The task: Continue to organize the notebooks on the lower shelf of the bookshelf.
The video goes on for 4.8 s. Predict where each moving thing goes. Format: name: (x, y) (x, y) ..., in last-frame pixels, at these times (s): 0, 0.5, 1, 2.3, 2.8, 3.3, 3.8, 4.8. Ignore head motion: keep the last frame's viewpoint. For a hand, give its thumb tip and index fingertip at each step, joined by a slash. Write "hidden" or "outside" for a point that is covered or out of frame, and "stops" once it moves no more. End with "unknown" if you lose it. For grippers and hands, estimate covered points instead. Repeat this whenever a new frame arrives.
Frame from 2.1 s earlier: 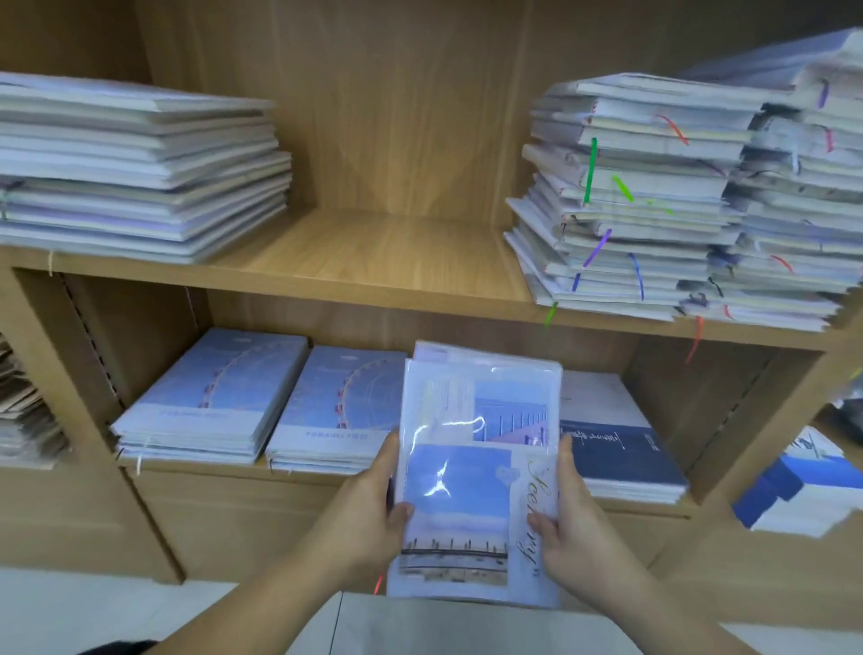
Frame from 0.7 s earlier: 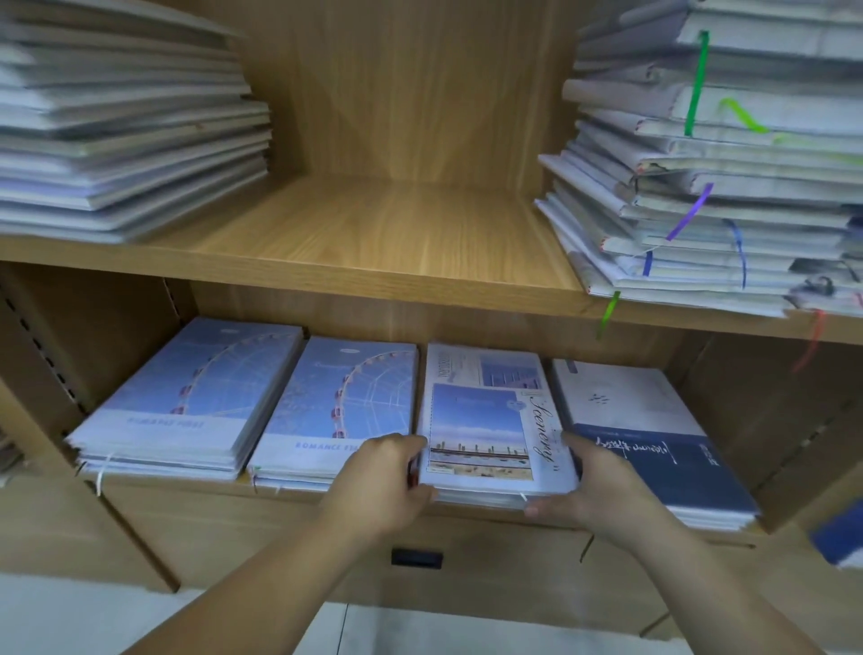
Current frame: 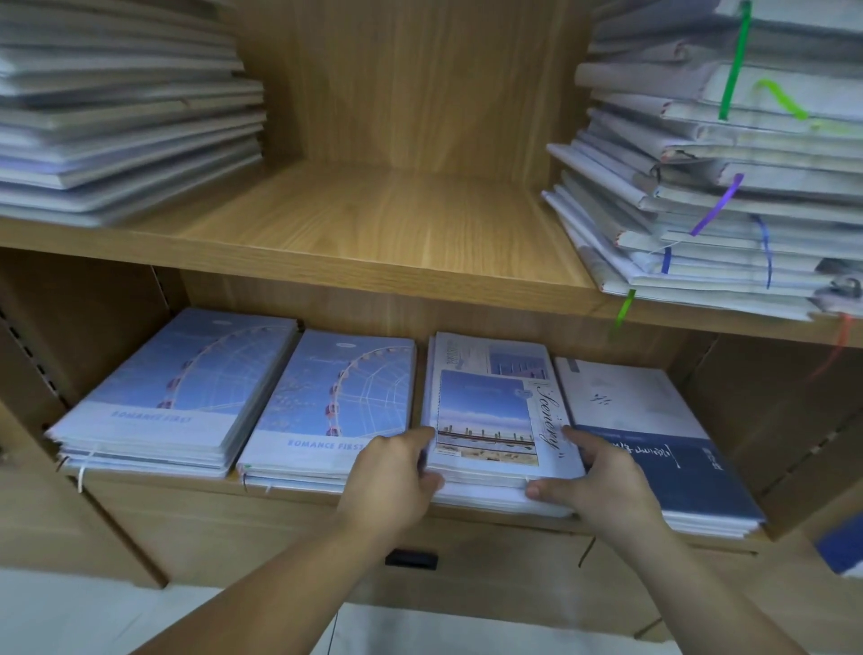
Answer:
stack of notebooks with beach Scenery cover: (496, 408) (495, 410) (496, 412) (494, 412) (496, 414) (486, 390) stops
stack of notebooks with dotted cactus cover: (101, 24) (101, 24) (101, 24) (101, 24) (101, 24) (101, 24) (101, 24) (164, 82)
left hand: (439, 467)/(433, 437) (443, 482)/(446, 418) (459, 476)/(448, 441) (449, 482)/(450, 449) (439, 477)/(447, 442) (384, 517)/(376, 477) outside outside
right hand: (517, 492)/(557, 425) (522, 505)/(557, 428) (543, 508)/(561, 446) (553, 510)/(563, 455) (554, 514)/(563, 461) (489, 525)/(500, 483) outside outside/(87, 14)

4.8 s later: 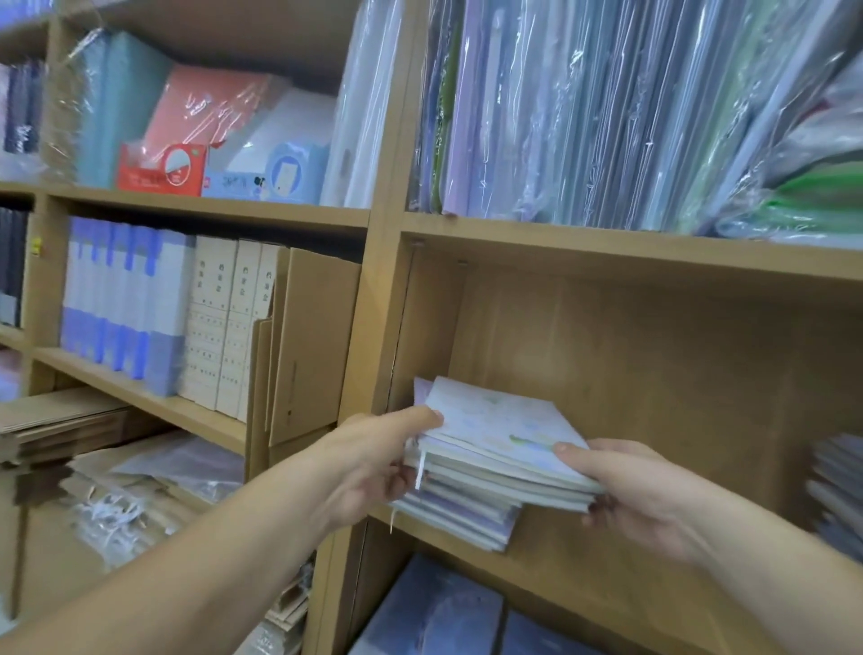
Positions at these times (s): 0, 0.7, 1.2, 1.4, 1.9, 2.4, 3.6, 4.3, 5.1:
stack of notebooks with dotted cactus cover: (499, 435) outside outside outside (661, 451) (662, 484) (655, 500) (651, 508) (657, 512)
left hand: (444, 423)/(436, 441) outside outside outside (667, 511)/(674, 414) (653, 525)/(665, 452) (656, 522)/(616, 417) (700, 451)/(684, 327) (673, 424)/(640, 358)
right hand: (548, 453)/(549, 469) outside outside outside (851, 595)/outside (811, 598)/outside (784, 568)/outside (834, 463)/outside (792, 452)/(836, 345)

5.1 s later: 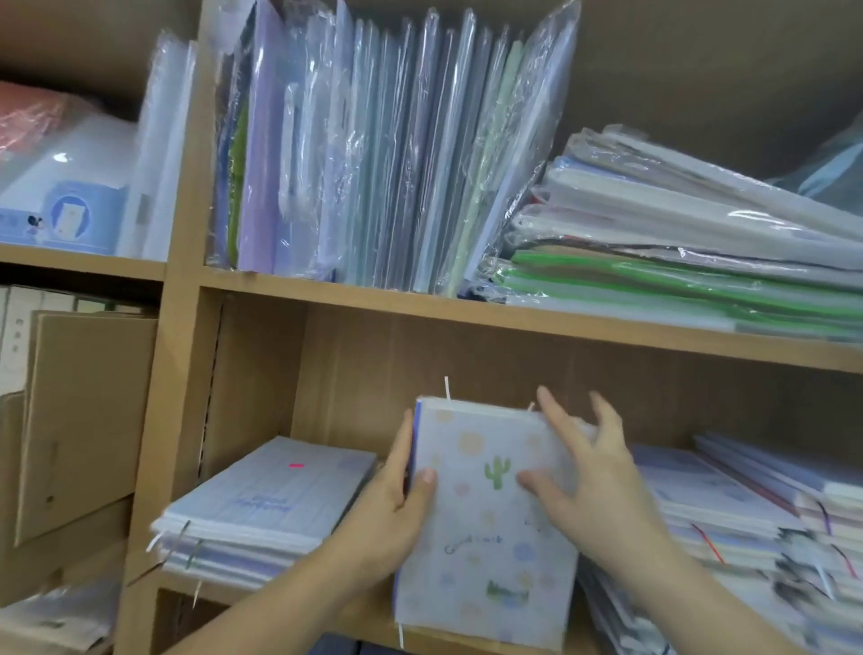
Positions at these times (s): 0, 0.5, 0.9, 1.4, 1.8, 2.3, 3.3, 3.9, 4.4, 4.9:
stack of notebooks with dotted cactus cover: (491, 520) (498, 518) (493, 509) (489, 501) (479, 619) outside outside outside stops
left hand: (436, 462)/(416, 405) (432, 550)/(430, 508) (427, 548)/(414, 497) (420, 585)/(403, 504) outside/(385, 639) outside outside outside outside outside
right hand: (520, 473)/(542, 386) (536, 579)/(571, 524) (529, 565)/(589, 516) (520, 602)/(582, 532) outside outside outside outside outside outside

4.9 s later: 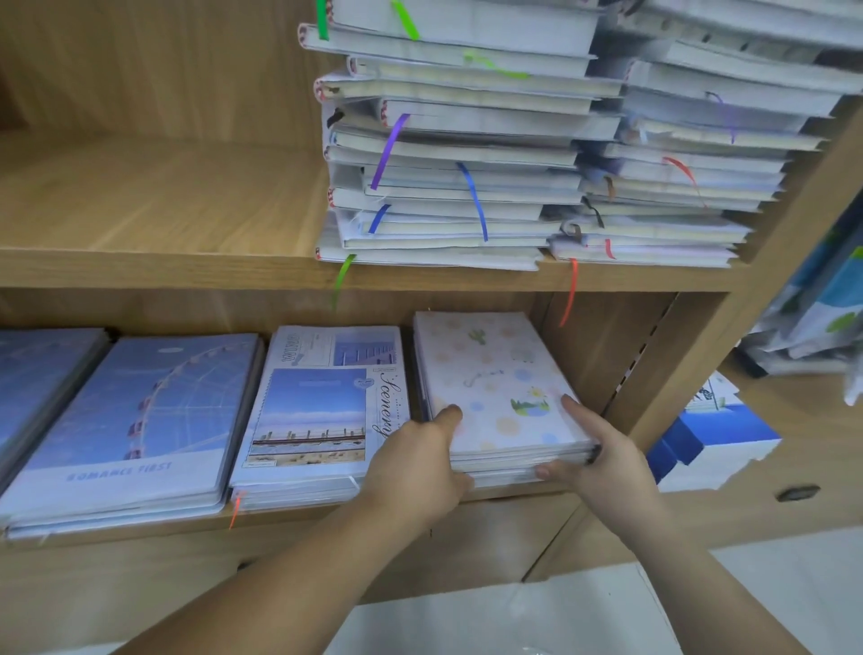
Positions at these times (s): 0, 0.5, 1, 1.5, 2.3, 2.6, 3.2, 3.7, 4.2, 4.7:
stack of notebooks with beach Scenery cover: (326, 404) (326, 404) (326, 404) (316, 405) (310, 405) (309, 402) (306, 404) (282, 413) hidden hidden
left hand: (466, 469)/(458, 410) (469, 451)/(456, 396) (365, 481)/(371, 456) (226, 507)/(248, 444) (265, 498)/(266, 421) (258, 491)/(269, 420) (261, 474)/(273, 428) (233, 481)/(209, 494) outside unknown
right hand: (536, 472)/(560, 400) (555, 447)/(567, 407) (393, 471)/(411, 427) (342, 504)/(377, 412) (348, 489)/(378, 409) (352, 484)/(377, 415) (381, 478)/(389, 434) (373, 491)/(393, 454) outside outside

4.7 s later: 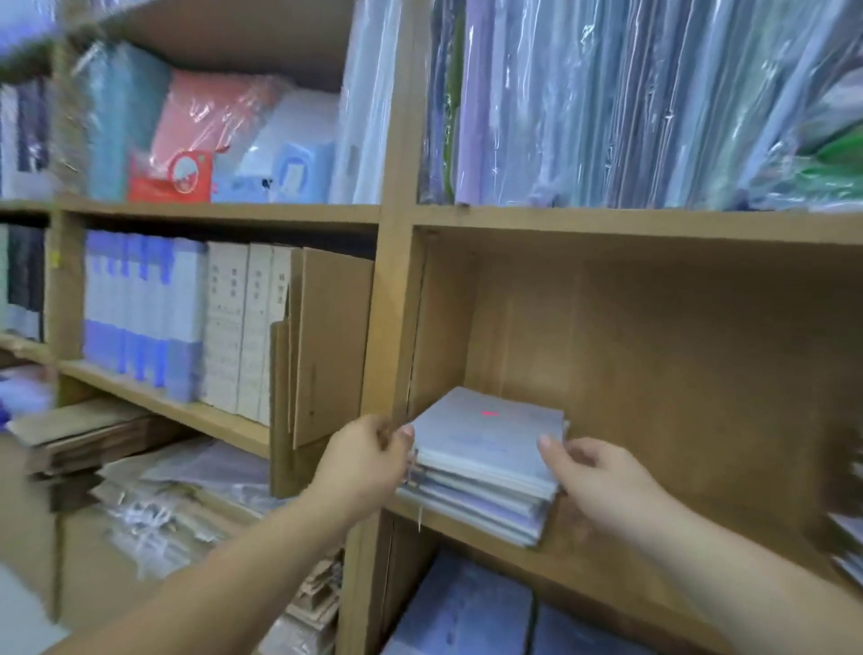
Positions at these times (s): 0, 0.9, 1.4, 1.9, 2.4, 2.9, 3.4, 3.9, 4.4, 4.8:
stack of notebooks with Good Fortune grid cover: (483, 432) (504, 440) (514, 447) (539, 479) (608, 604) (689, 429) (682, 472) (679, 465) outside outside
left hand: (410, 426)/(395, 431) (443, 414)/(421, 438) (458, 437)/(427, 462) (497, 485)/(476, 488) outside/(572, 612) (695, 473)/(669, 417) (668, 523)/(663, 453) (657, 553)/(654, 470) outside outside
right hand: (539, 439)/(549, 469) (546, 461)/(550, 476) (556, 453)/(566, 467) (610, 513)/(609, 500) outside/(784, 597) outside (814, 578)/(827, 504) (827, 611)/(861, 521) outside outside

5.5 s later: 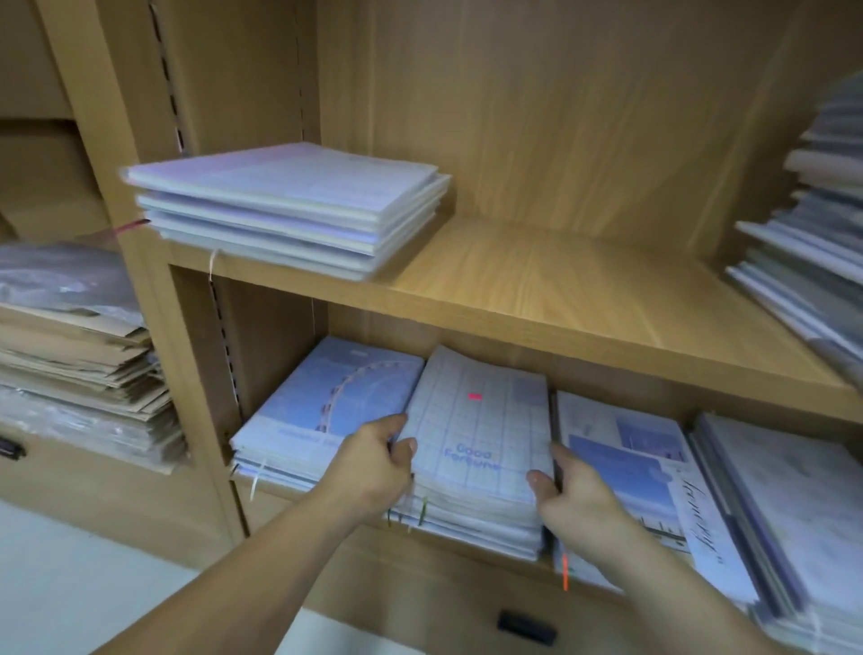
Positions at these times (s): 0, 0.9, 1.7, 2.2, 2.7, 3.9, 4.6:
left hand: (412, 435)/(399, 409) (405, 504)/(416, 464) (423, 502)/(405, 424) (426, 496)/(408, 424) (419, 477)/(408, 460) (374, 485)/(369, 437) (151, 149)/(159, 183)
right hand: (531, 470)/(549, 441) (496, 534)/(534, 452) (501, 546)/(538, 451) (499, 527)/(542, 452) (517, 511)/(549, 473) (488, 504)/(507, 479) (304, 121)/(392, 187)

